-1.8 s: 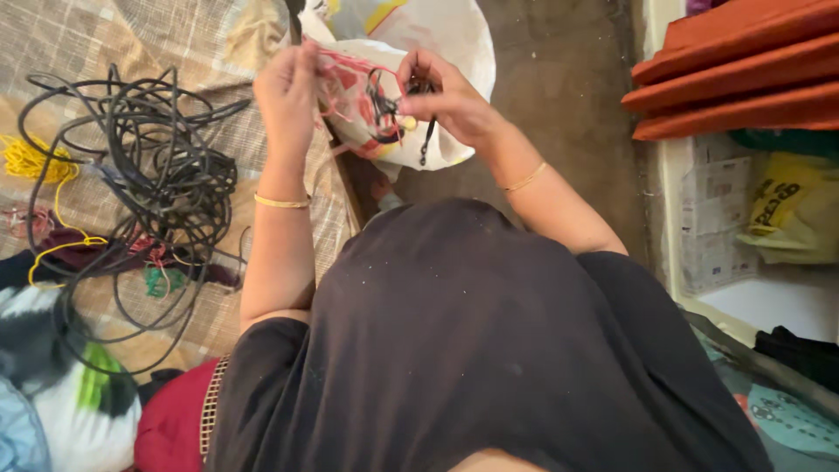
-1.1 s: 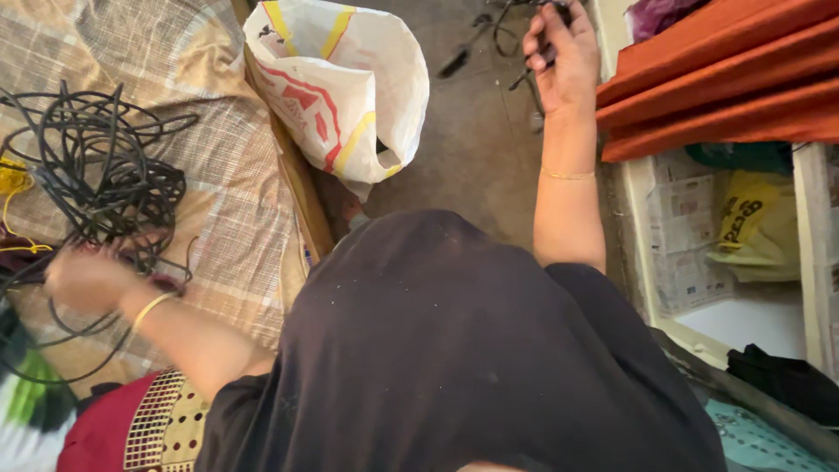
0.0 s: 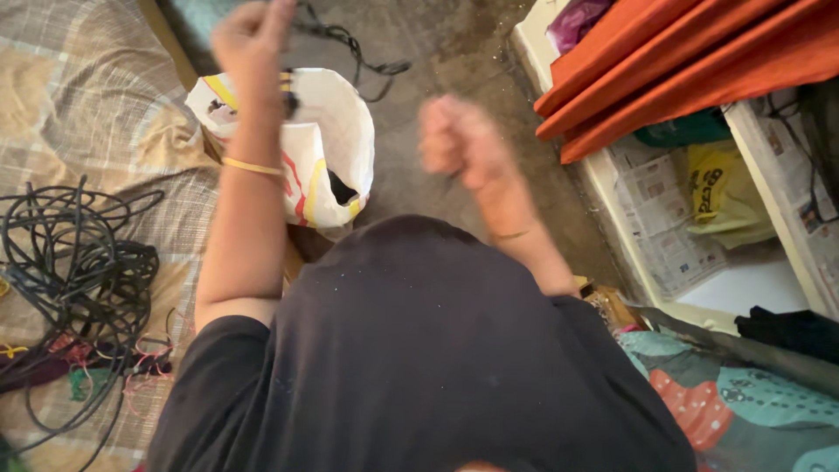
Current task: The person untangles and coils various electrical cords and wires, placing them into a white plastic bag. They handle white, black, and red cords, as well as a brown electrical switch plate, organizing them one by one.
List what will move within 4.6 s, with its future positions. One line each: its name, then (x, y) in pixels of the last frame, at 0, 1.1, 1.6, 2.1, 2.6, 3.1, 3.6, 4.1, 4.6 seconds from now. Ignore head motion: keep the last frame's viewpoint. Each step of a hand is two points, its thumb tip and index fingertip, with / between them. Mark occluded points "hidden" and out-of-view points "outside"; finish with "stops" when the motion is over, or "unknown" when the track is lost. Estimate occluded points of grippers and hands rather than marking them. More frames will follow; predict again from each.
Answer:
thin black power cord: (351, 55) (455, 135) (447, 84) (356, 89) (346, 80) (420, 124) (446, 115) (412, 93) (396, 98)
left hand: (282, 4)/(275, 42) (473, 144)/(469, 140) (395, 94)/(354, 109) outside outside/(181, 5) (341, 79)/(359, 69) (420, 127)/(441, 118) (414, 94)/(402, 78) (381, 65)/(392, 57)
right hand: (459, 107)/(462, 128) (473, 85)/(496, 16) (514, 13)/(504, 12) (414, 121)/(442, 153) (464, 124)/(498, 163) (514, 66)/(502, 99) (505, 35)/(492, 64) (424, 120)/(445, 120) (439, 101)/(444, 121)

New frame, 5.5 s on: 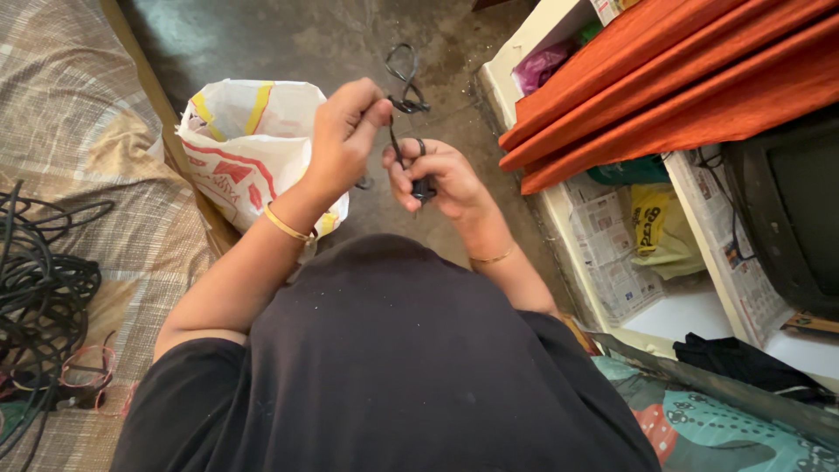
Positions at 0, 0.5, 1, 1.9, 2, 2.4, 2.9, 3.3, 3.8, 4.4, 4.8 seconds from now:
thin black power cord: (404, 121) (434, 131) (456, 117) (483, 127) (456, 130) (444, 147) (420, 172) (512, 125) (501, 142) (441, 196) (410, 167)
left hand: (385, 102)/(376, 112) (426, 156)/(420, 167) (344, 154)/(339, 164) (360, 171)/(362, 169) (356, 154)/(358, 156) (388, 139)/(394, 150) (385, 115)/(387, 123) (436, 184)/(428, 180) (439, 183)/(430, 187) (428, 176)/(448, 151) (436, 200)/(416, 146)
right hand: (412, 163)/(391, 157) (449, 85)/(439, 104) (595, 64)/(582, 93) (607, 27)/(597, 35) (523, 66)/(515, 79) (516, 157)/(487, 201) (445, 149)/(436, 202) (549, 69)/(528, 77) (571, 111)/(526, 137) (451, 165)/(434, 211) (441, 123)/(410, 187)

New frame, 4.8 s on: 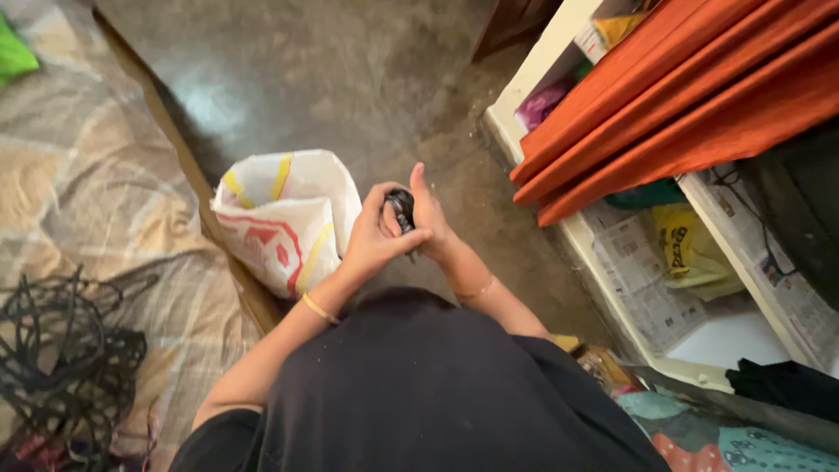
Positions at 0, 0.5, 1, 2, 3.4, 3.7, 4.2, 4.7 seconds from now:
thin black power cord: (401, 210) (372, 239) (291, 243) hidden hidden hidden hidden hidden
long pink string: (131, 448) (131, 448) (131, 448) (131, 448) (202, 301) (242, 308) stops
green string bundle: (93, 443) (93, 443) (93, 443) (93, 443) (93, 443) (93, 443) (130, 402) outside
red string bundle: hidden (69, 425) (69, 425) (69, 425) (69, 425) (69, 425) (158, 378) outside
white plastic bag with red and yellow print: (286, 220) (286, 220) (302, 208) (295, 216) (320, 210) stops
left hand: (428, 239)/(405, 189) (377, 255)/(358, 221) (304, 242)/(285, 236) (317, 258)/(306, 250) (258, 279)/(244, 266) (298, 356)/(297, 353) (172, 362)/(97, 419) outside
right hand: (425, 165)/(405, 228) (367, 211)/(364, 236) (328, 240)/(336, 234) (325, 270)/(322, 257) (274, 304)/(254, 276) (267, 299)/(263, 292) (287, 302)/(254, 289) (286, 298)/(267, 280)

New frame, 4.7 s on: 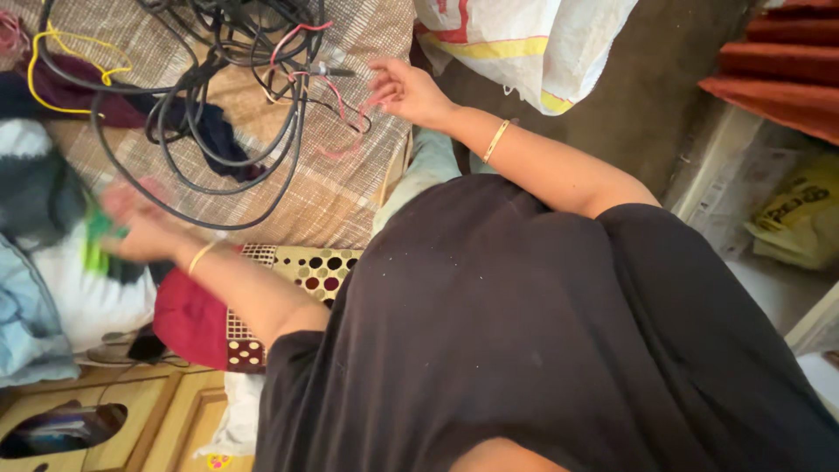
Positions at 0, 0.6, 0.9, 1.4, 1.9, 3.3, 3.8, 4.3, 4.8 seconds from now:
long pink string: (338, 102) (495, 95) (655, 128) (816, 130) outside outside outside outside outside
green string bundle: (102, 223) (394, 29) outside (326, 12) (318, 60) stops
red string bundle: (128, 199) (430, 95) (369, 24) (336, 130) stops
left hand: (102, 200)/(97, 207) (402, 63)/outside outside (363, 46)/outside (622, 107)/(597, 88) (691, 150)/(671, 163) (658, 236)/(669, 223) (669, 210)/(644, 222) (672, 214)/(663, 199)
right hand: (383, 110)/(370, 69) (476, 46)/(477, 52) (626, 42)/(615, 65) outside/(731, 24) (726, 7)/(708, 31) (711, 132)/(696, 122) outside outside/(762, 316) (836, 159)/(828, 146)

